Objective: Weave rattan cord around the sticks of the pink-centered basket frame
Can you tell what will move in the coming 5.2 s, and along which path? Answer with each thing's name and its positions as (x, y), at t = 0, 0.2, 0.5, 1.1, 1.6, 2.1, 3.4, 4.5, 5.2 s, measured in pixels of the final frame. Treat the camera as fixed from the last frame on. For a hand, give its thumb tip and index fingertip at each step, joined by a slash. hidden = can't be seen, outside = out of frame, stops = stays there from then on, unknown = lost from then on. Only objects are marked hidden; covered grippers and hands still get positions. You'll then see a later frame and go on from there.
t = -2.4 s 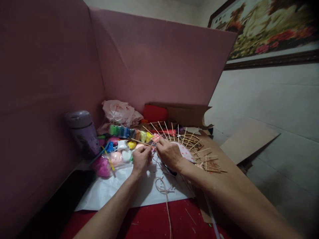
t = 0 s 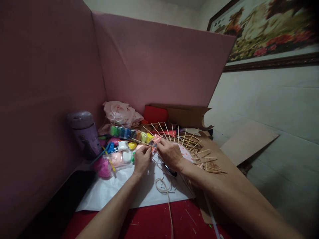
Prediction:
pink-centered basket frame with sticks: (183, 152) (183, 152) (183, 151) (184, 151) (183, 150) (183, 150) (179, 147) (179, 147) (176, 149)
right hand: (159, 147)/(158, 147) (158, 148)/(158, 148) (158, 148)/(158, 147) (157, 148)/(158, 148) (157, 149)/(158, 147) (157, 148)/(157, 147) (155, 144)/(155, 142) (154, 143)/(155, 142) (184, 143)/(185, 141)

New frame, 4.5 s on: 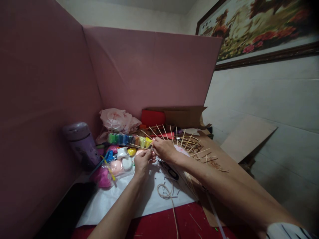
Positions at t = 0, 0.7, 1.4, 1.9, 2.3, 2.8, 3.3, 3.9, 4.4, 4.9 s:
pink-centered basket frame with sticks: (178, 149) (175, 152) (172, 148) (172, 143) (168, 149) (171, 148) (171, 144) (171, 127) (167, 156) (166, 171)
left hand: (154, 149)/(153, 152) (153, 148)/(152, 152) (152, 148)/(152, 151) (147, 144)/(148, 146) (141, 141)/(142, 142) (146, 141)/(144, 141) (174, 145)/(170, 149) (166, 123)/(169, 121) (167, 147)/(172, 148) (168, 159)/(168, 156)
right hand: (153, 148)/(154, 147) (183, 145)/(184, 143) (181, 156)/(178, 144) (182, 152)/(180, 137) (173, 164)/(177, 145) (174, 162)/(183, 144) (175, 158)/(184, 138) (184, 157)/(180, 151) (183, 144)/(180, 142) unknown

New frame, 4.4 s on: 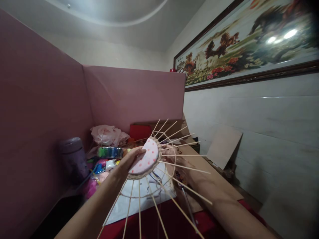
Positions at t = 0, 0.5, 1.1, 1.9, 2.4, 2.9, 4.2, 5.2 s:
pink-centered basket frame with sticks: (147, 158) (148, 172) (144, 178) (146, 180) (146, 180) (145, 180) (146, 182) (145, 179)
left hand: (146, 151)/(151, 151) (149, 162)/(149, 160) (151, 160)/(155, 151) (155, 158)/(156, 150) stops

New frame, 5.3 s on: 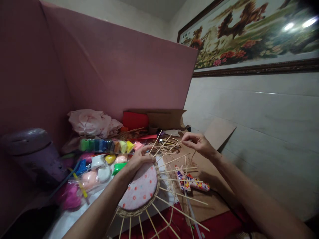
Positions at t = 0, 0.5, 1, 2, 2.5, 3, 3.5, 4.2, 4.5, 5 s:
pink-centered basket frame with sticks: (142, 187) (141, 186) (141, 186) (140, 188) (140, 188) (140, 188) (140, 188) (138, 184) (135, 181) (122, 172)
floral hot glue gun: (188, 181) (188, 181) (188, 181) (188, 181) (188, 181) (188, 181) (188, 181) (189, 180) (189, 180) (190, 174)
left hand: (155, 159)/(155, 147) (155, 160)/(156, 148) (156, 160)/(158, 150) (155, 158)/(157, 152) (154, 159)/(158, 152) (155, 158)/(157, 151) (154, 157)/(156, 151) (150, 156)/(152, 150) (146, 151)/(147, 145) (133, 141)/(135, 132)
right hand: (182, 142)/(183, 144) (184, 154)/(183, 158) (185, 155)/(184, 158) (186, 155)/(184, 158) (186, 155)/(185, 158) (186, 154)/(185, 157) (189, 146)/(188, 147) (198, 186)/(191, 176) (194, 187)/(189, 176) (196, 178)/(189, 170)

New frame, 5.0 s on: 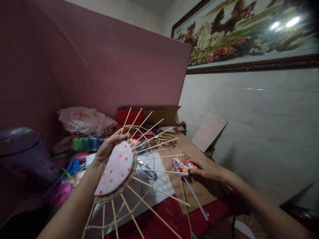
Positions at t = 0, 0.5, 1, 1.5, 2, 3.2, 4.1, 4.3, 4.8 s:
pink-centered basket frame with sticks: (118, 169) (128, 175) (137, 181) (139, 183) (138, 184) (139, 184) (139, 184) (138, 183) (135, 181)
floral hot glue gun: (184, 167) (211, 131) (175, 141) (168, 141) (168, 141) (169, 141) (170, 141) (172, 140) (185, 126)
left hand: (127, 137)/(129, 128) (139, 145)/(141, 138) (148, 150)/(151, 142) (150, 152)/(153, 143) (150, 152)/(154, 143) (151, 152)/(154, 143) (150, 152)/(154, 143) (150, 152)/(153, 143) (146, 151)/(149, 144)
right hand: (190, 171)/(184, 164) (210, 138)/(209, 138) (170, 150)/(181, 158) (162, 145)/(170, 152) (162, 144)/(170, 151) (161, 144)/(170, 150) (163, 143)/(170, 152) (165, 142)/(170, 152) (182, 128)/(178, 136)

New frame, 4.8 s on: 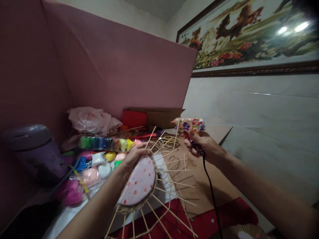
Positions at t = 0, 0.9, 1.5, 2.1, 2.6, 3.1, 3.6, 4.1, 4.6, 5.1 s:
floral hot glue gun: (192, 128) (188, 160) hidden hidden hidden hidden hidden hidden hidden hidden
right hand: (188, 130)/(184, 138) (179, 139)/(177, 142) (160, 145)/(159, 147) (163, 144)/(161, 146) (162, 145)/(161, 147) (163, 145)/(161, 147) stops

